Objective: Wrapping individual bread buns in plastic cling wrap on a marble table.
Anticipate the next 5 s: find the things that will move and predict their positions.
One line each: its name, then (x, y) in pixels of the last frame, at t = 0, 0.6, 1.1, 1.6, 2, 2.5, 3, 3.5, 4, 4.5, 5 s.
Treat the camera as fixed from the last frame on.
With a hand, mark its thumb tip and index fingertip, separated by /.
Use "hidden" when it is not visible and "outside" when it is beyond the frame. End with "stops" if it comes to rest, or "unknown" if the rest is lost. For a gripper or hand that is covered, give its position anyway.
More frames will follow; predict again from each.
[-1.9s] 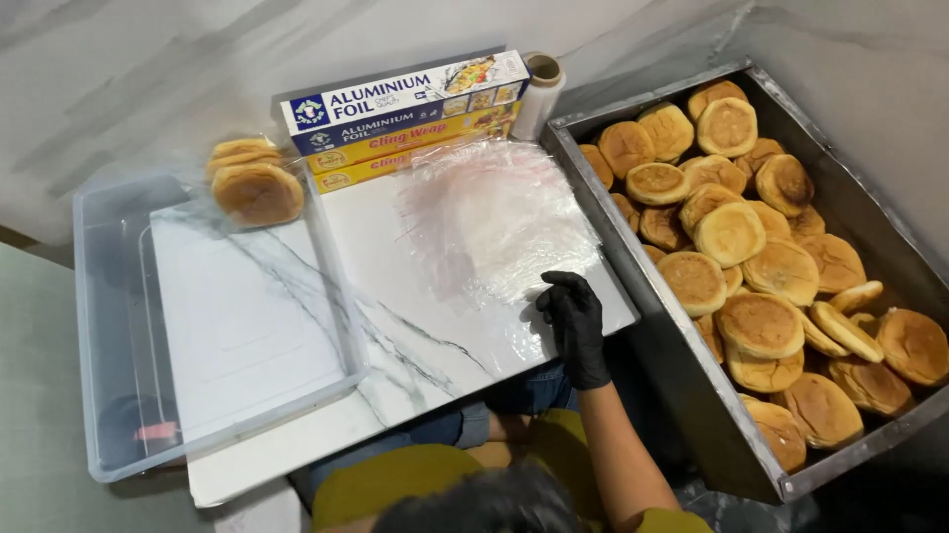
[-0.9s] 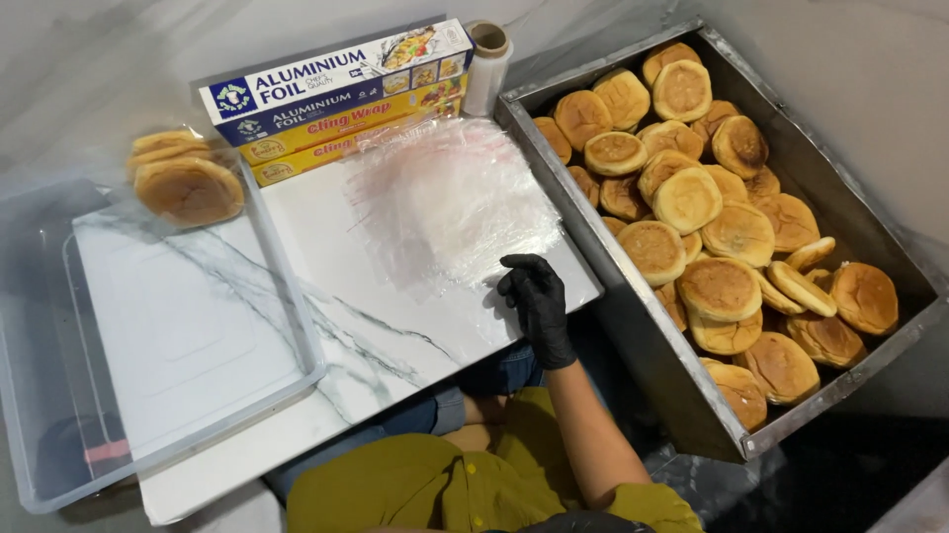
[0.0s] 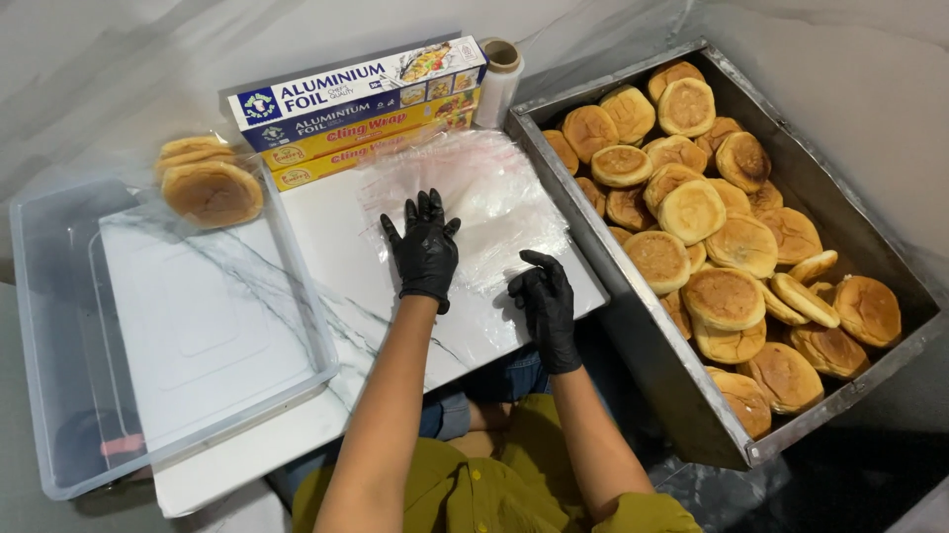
clear plastic bag: (467, 255) (470, 313) (474, 314) (481, 316) (483, 320) (471, 312) (461, 313) (485, 313) (482, 325) (477, 325) (485, 294)
left hand: (455, 222)/(435, 193) (511, 339)/(502, 293) (464, 274)/(440, 237) (462, 281)/(452, 276) (454, 275)/(441, 276) (448, 279)/(439, 267) (388, 258)/(418, 236) (463, 285)/(456, 276) (457, 291)/(449, 285) (439, 270)/(427, 272) (441, 289)/(442, 285)
right hand: (528, 274)/(529, 252) (517, 279)/(520, 249) (519, 283)/(518, 261) (516, 280)/(516, 270) (523, 272)/(530, 251) (439, 328)/(468, 275) (513, 311)/(525, 257) (522, 271)/(529, 261) (527, 266)/(525, 265) (514, 278)/(516, 269) (532, 255)/(538, 246)

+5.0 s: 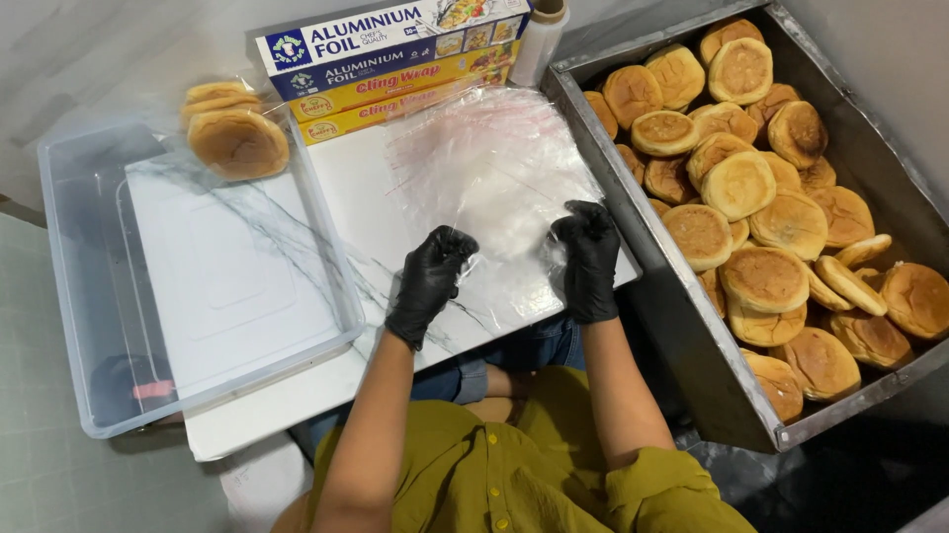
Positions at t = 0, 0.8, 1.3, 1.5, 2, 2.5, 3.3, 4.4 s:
clear plastic bag: (513, 255) (511, 280) (508, 298) (509, 298) (513, 288) (514, 274) (522, 284) (519, 291)
round golden bread bun: (695, 237) (695, 237) (695, 237) (695, 237) (695, 237) (695, 237) (695, 237) (747, 234)
left hand: (468, 246)/(470, 243) (480, 247)/(480, 216) (482, 267)/(484, 253) (479, 265)/(468, 258) (485, 258)/(473, 253) (483, 248)/(476, 248) stops
right hand: (566, 216)/(572, 206) (556, 231)/(551, 227) (556, 231)/(549, 234) (557, 232)/(551, 237) (555, 234)/(557, 236) (563, 225)/(561, 228) (702, 245)/(736, 227) (762, 240)/(816, 219)

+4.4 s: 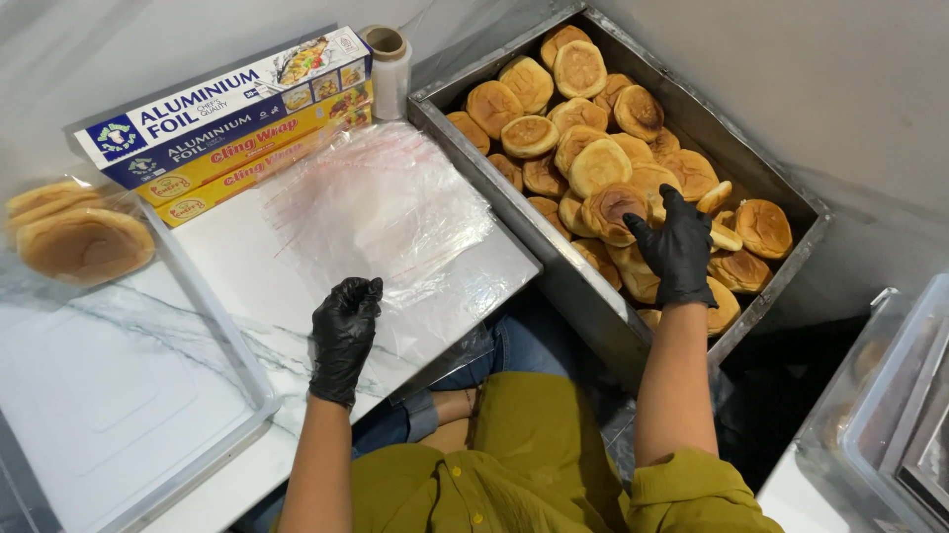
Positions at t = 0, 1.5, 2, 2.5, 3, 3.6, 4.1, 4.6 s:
clear plastic bag: (430, 318) hidden hidden (410, 379) (416, 357) (396, 272) (406, 297) (447, 275)
round golden bread bun: (615, 213) (653, 186) (606, 163) (590, 199) (594, 187) (578, 199) (568, 191) (552, 150)
right hand: (628, 215)/(665, 187) (638, 199)/(692, 162) (597, 185)/(637, 149) (591, 209)/(622, 180) (595, 191)/(620, 165) (579, 199)/(603, 173) (561, 208)/(609, 166) (559, 149)/(566, 122)

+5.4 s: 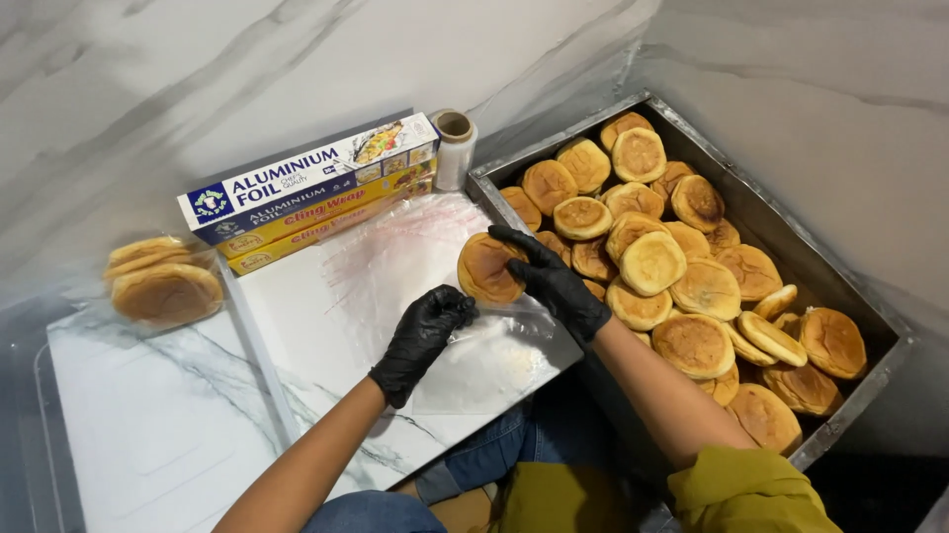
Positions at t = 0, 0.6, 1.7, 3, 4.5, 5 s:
round golden bread bun: (492, 268) (495, 281) (489, 333) (470, 322) (477, 331) (477, 343)
left hand: (473, 306)/(471, 304) (465, 293)/(461, 298) (455, 309)/(445, 319) (433, 315)/(443, 314) (456, 336)/(461, 317) (469, 335)/(470, 311)
right hand: (506, 260)/(499, 228) (498, 316)/(490, 241) (488, 311)/(476, 288) (483, 334)/(471, 276) (497, 281)/(501, 271) (493, 289)/(490, 283)

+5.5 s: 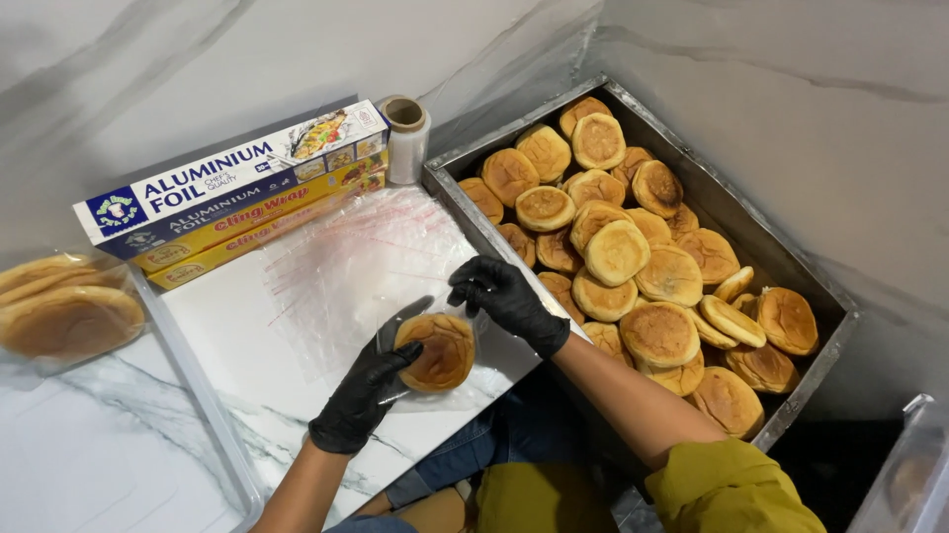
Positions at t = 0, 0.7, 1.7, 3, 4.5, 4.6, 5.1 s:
clear plastic bag: (439, 343) (415, 321) (417, 322) (412, 304) (429, 273) (429, 273) (432, 263)
round golden bread bun: (434, 352) (411, 333) (419, 329) (418, 321) (434, 291) (433, 290) (435, 282)
left hand: (423, 341)/(425, 298) (397, 331)/(392, 280) (369, 310)/(384, 278) (394, 318)/(382, 291) unknown
right hand: (457, 288)/(454, 275) (455, 274)/(450, 257) (438, 286)/(443, 277) (429, 322)/(428, 290) (428, 275)/(446, 281) (425, 272)/(447, 279) (433, 268)/(467, 282)

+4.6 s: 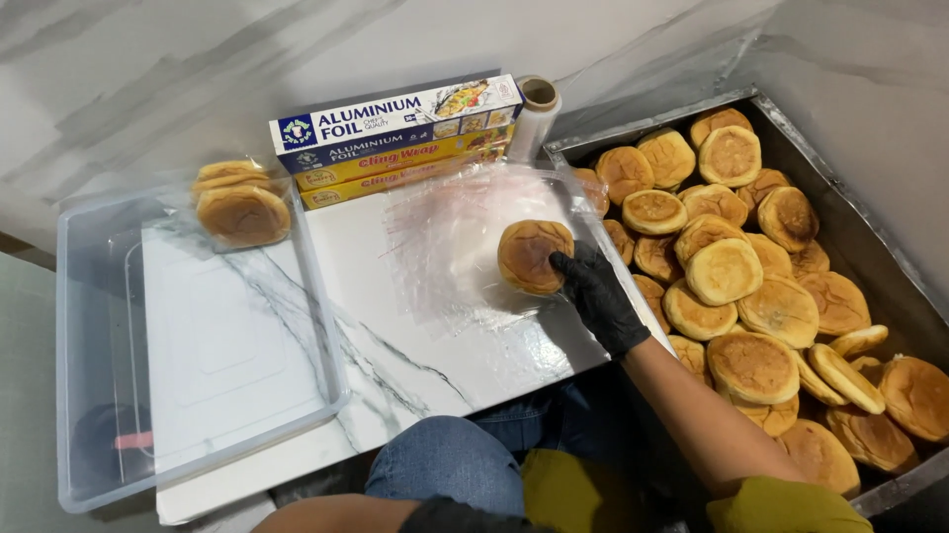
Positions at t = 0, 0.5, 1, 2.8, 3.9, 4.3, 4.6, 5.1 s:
clear plastic bag: (535, 240) (537, 233) (538, 235) (534, 242) (512, 267) (485, 255) (488, 261) (512, 276)
round golden bread bun: (535, 256) (536, 251) (537, 253) (531, 259) (512, 281) (484, 269) (486, 274) (510, 290)
left hand: outside/(590, 477) (503, 273)/(488, 236) (578, 458)/(615, 418) outside (522, 297)/(506, 266) (482, 271)/(468, 253) (488, 279)/(471, 258) (526, 299)/(505, 261)
right hand: (532, 237)/(550, 249) (537, 238)/(566, 259) (536, 243)/(558, 255) (547, 258)/(538, 252) (508, 280)/(524, 257) (535, 284)/(537, 274) (537, 273)/(539, 261) (543, 250)/(539, 247)

